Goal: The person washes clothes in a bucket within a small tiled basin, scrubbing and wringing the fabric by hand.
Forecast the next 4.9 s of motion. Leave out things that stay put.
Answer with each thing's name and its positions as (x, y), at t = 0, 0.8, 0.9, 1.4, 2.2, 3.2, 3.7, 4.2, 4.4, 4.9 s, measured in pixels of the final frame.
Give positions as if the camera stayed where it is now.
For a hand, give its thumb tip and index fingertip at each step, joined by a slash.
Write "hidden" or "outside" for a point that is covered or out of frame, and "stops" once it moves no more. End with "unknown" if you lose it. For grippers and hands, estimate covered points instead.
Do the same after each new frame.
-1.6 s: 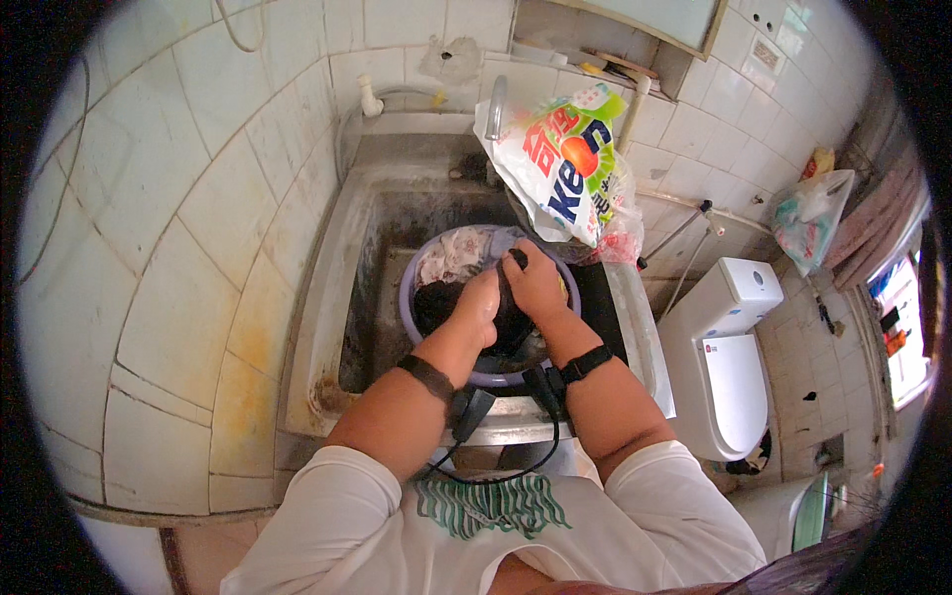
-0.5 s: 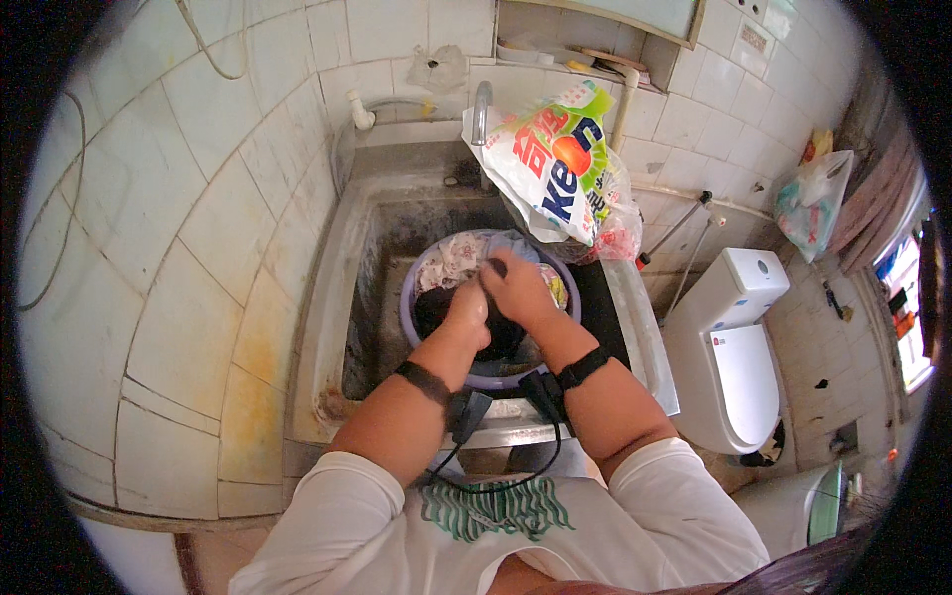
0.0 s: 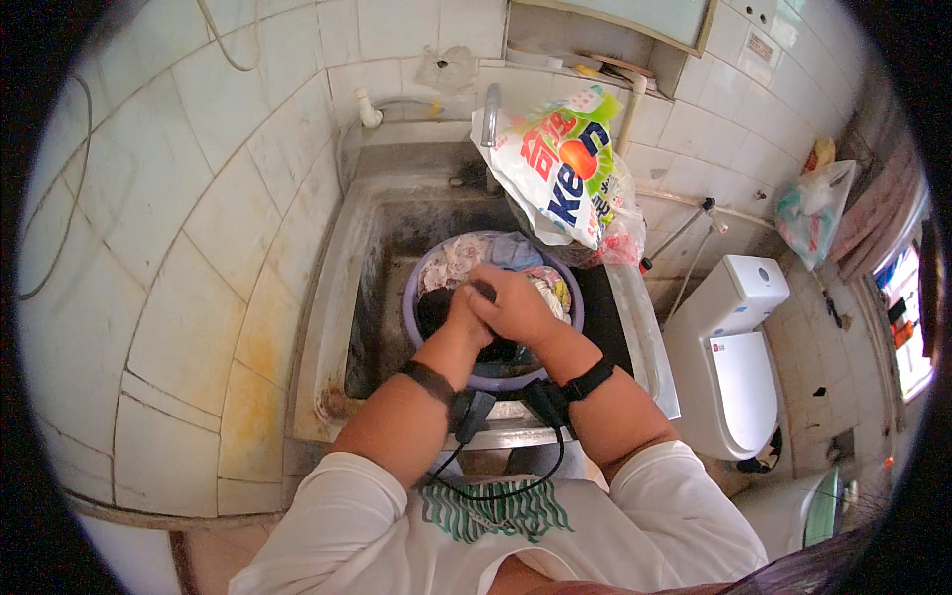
wet black garment: (488, 324) (513, 320) (509, 322) (512, 320) (505, 308) (514, 293) (489, 306) (485, 303) (486, 301) (511, 296)
left hand: (482, 271)/(506, 270) (497, 261)/(515, 269) (492, 263)/(509, 272) (493, 264)/(508, 270) (488, 251)/(496, 253) (500, 266)/(501, 260) (465, 278)/(461, 261) (486, 350)/(484, 335) (482, 353)/(485, 343) (488, 261)/(502, 268)
right hand: (478, 285)/(483, 273) (508, 262)/(516, 257) (505, 265)/(513, 259) (504, 267)/(513, 264) (516, 252)/(521, 253) (539, 255)/(534, 237) (517, 305)/(507, 292) (526, 356)/(502, 344) (525, 358)/(505, 349) (547, 257)/(537, 247)

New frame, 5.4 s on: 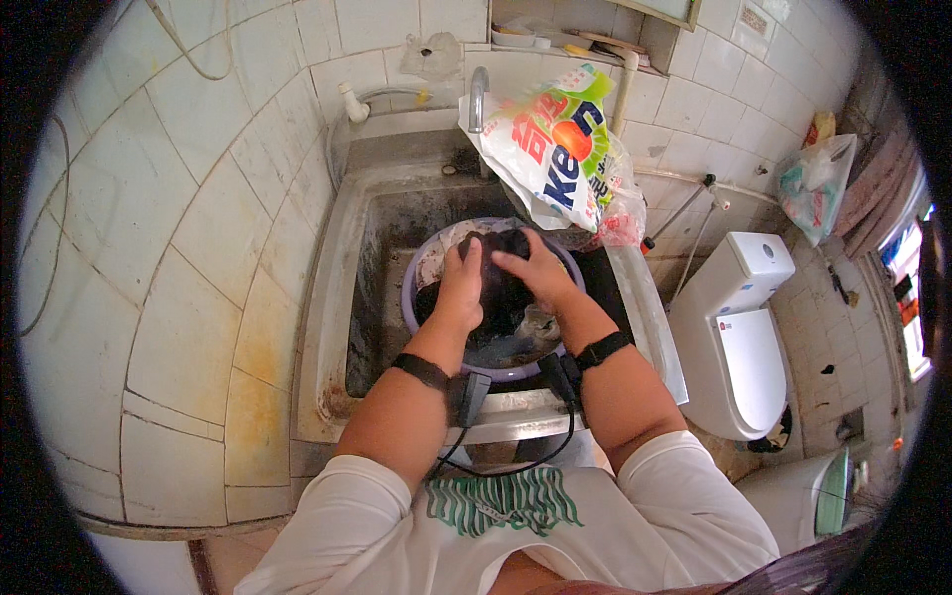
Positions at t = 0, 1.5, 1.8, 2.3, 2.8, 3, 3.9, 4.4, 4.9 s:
wet black garment: (497, 293) (494, 309) (509, 299) (499, 276) (506, 277) (490, 277) (476, 267) (475, 288) (476, 271)
left hand: (477, 239)/(479, 242) (477, 253)/(498, 256) (498, 248)/(518, 253) (466, 242)/(459, 232) (476, 254)/(454, 242) (439, 229)/(428, 229) (388, 220)/(372, 221) (424, 230)/(405, 227) (410, 221)/(397, 203)
right hand: (500, 251)/(510, 237) (481, 267)/(485, 255) (506, 243)/(519, 239) (563, 209)/(553, 207) (562, 213)/(558, 202) (533, 251)/(545, 222) (574, 209)/(567, 207) (520, 276)/(515, 260) (546, 231)/(545, 212)

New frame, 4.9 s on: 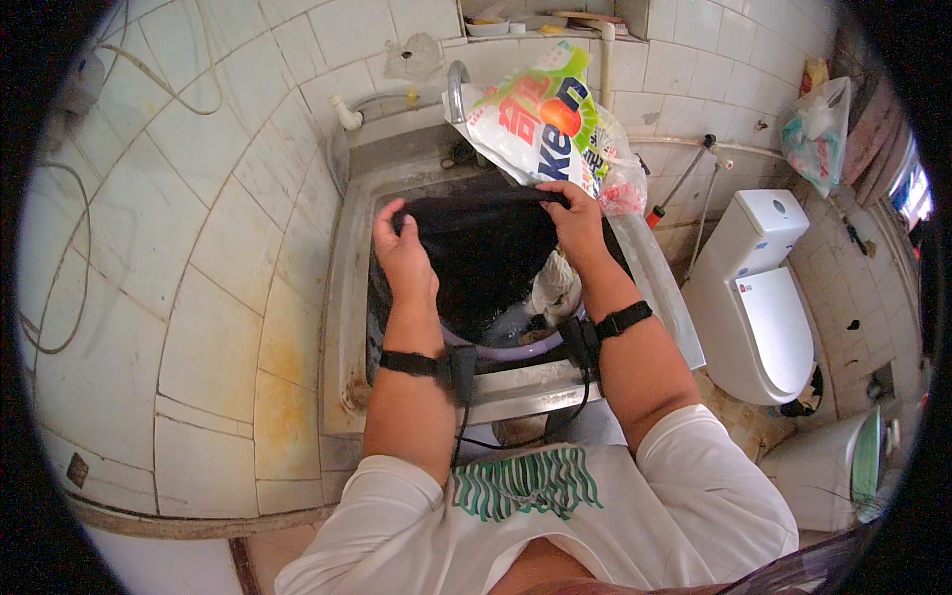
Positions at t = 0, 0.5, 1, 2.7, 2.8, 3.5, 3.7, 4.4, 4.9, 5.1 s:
wet black garment: (480, 256) (491, 259) (496, 270) (489, 293) (489, 293) (514, 283) (500, 295) (494, 295) (495, 300) (516, 289)
left hand: (411, 216)/(397, 200) (440, 224)/(434, 204) (459, 254)/(446, 238) (457, 237)/(476, 238) (460, 239)/(479, 238) (491, 228)/(509, 235) (473, 240)/(492, 236) (480, 242)/(506, 236) (479, 242)/(502, 243) (499, 234)/(521, 240)
right hand: (545, 209)/(541, 191) (562, 207)/(557, 187) (537, 237)/(547, 213) (472, 271)/(473, 256) (471, 270)/(473, 256) (502, 228)/(519, 230) (470, 258)/(478, 248) (469, 274)/(478, 259) (470, 258)/(482, 251) (494, 232)/(509, 231)

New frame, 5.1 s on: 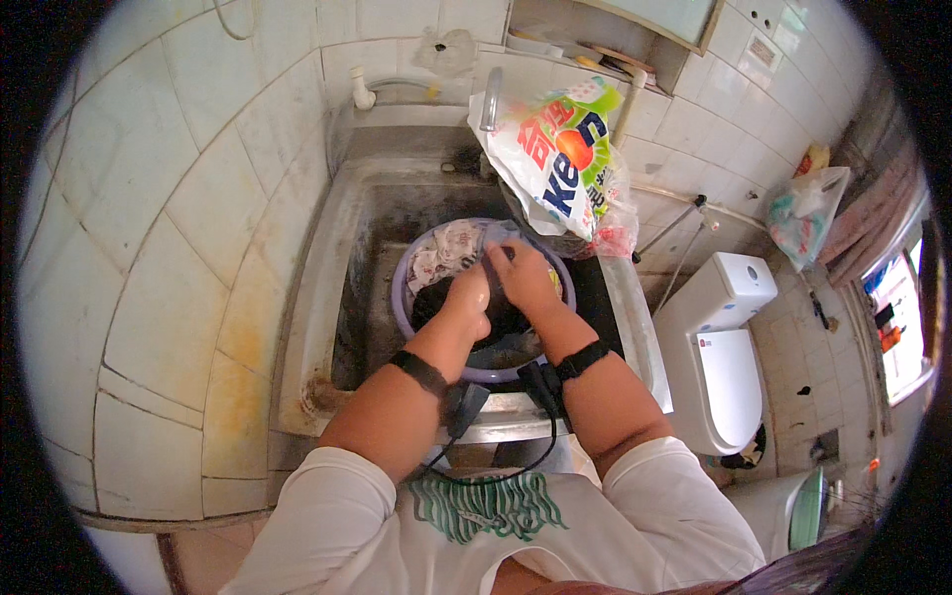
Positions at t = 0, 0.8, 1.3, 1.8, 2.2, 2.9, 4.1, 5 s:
wet black garment: (495, 309) (475, 297) (489, 305) (491, 307) (497, 304) (496, 299) (499, 302) (474, 289)
left hand: (488, 251)/(506, 261) (448, 234)/(460, 234) (479, 249)/(497, 258) (485, 248)/(503, 258) (490, 247)/(509, 255) (469, 237)/(488, 244) (484, 239)/(499, 245) (453, 229)/(446, 219)
right hand: (486, 248)/(498, 249) (477, 259)/(489, 251) (488, 247)/(497, 258) (491, 246)/(496, 260) (502, 243)/(505, 256) (508, 235)/(500, 247) (503, 240)/(517, 236) (504, 246)/(501, 236)

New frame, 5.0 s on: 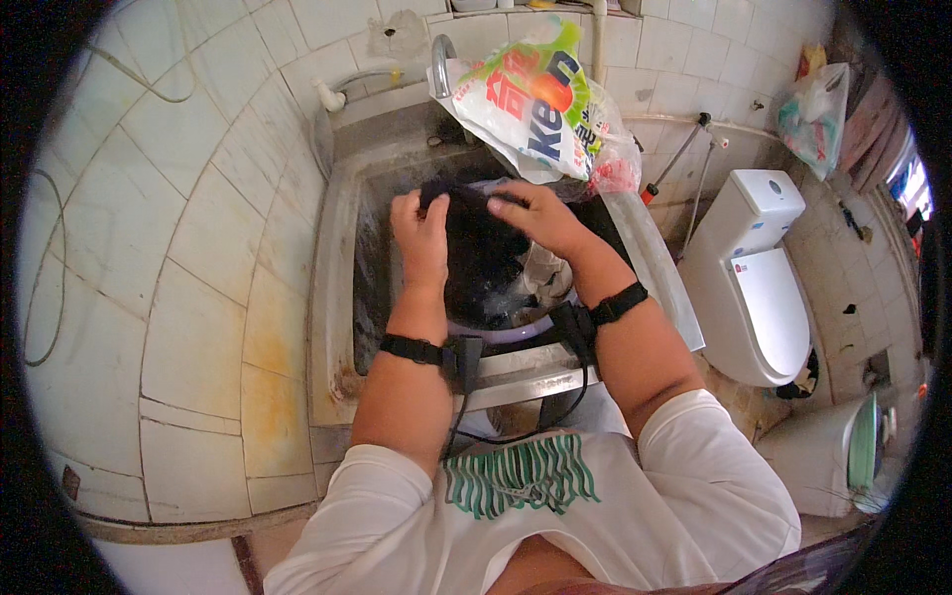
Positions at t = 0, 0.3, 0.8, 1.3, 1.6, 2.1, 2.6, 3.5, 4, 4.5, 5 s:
wet black garment: (478, 253) (488, 283) (480, 268) (483, 259) (477, 279) (494, 268) (505, 265) (497, 274) (482, 284) (497, 275) (504, 270)
left hand: (444, 199)/(437, 192) (492, 264)/(484, 264) (483, 318)/(485, 297) (452, 214)/(458, 218) (448, 220)/(466, 219) (466, 211)/(481, 214) (477, 211)/(498, 225) (464, 219)/(497, 223) (451, 220)/(479, 220) (477, 219)/(496, 229) (492, 219)/(512, 230)
right hand: (496, 205)/(494, 196) (507, 295)/(516, 286) (525, 312)/(524, 302) (488, 212)/(493, 218) (453, 247)/(460, 231) (478, 221)/(486, 215) (493, 206)/(503, 211) (474, 227)/(479, 227) (460, 238)/(467, 238) (481, 217)/(490, 222) (490, 211)/(502, 217)

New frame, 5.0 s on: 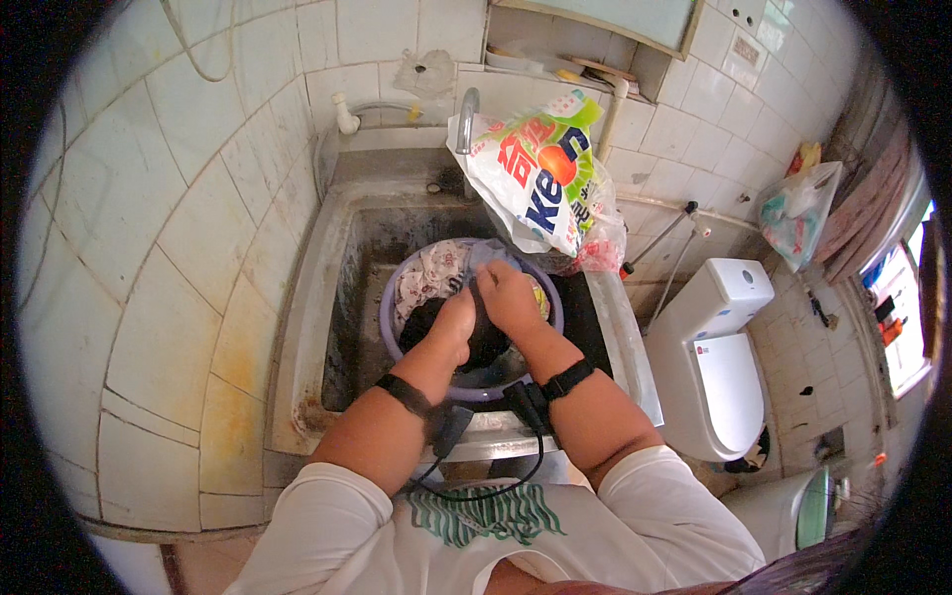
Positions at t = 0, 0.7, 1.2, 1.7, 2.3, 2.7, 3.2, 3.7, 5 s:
wet black garment: (480, 330) (483, 317) (462, 302) (457, 308) (462, 329) (464, 334) (479, 323) (458, 337) (461, 339)
left hand: (478, 278)/(494, 292) (489, 285)/(481, 279) (419, 249)/(386, 248) (413, 251)/(401, 237) (470, 355)/(458, 342) (472, 348)/(460, 334) (440, 260)/(456, 260) (447, 271)/(446, 266) (448, 278)/(471, 283)
right hand: (478, 271)/(487, 278) (495, 255)/(499, 268) (497, 299)/(493, 274) (497, 281)/(497, 258) (502, 378)/(495, 365) (507, 367)/(497, 358) (490, 280)/(484, 271) (443, 303)/(449, 288) (437, 299)/(450, 299)

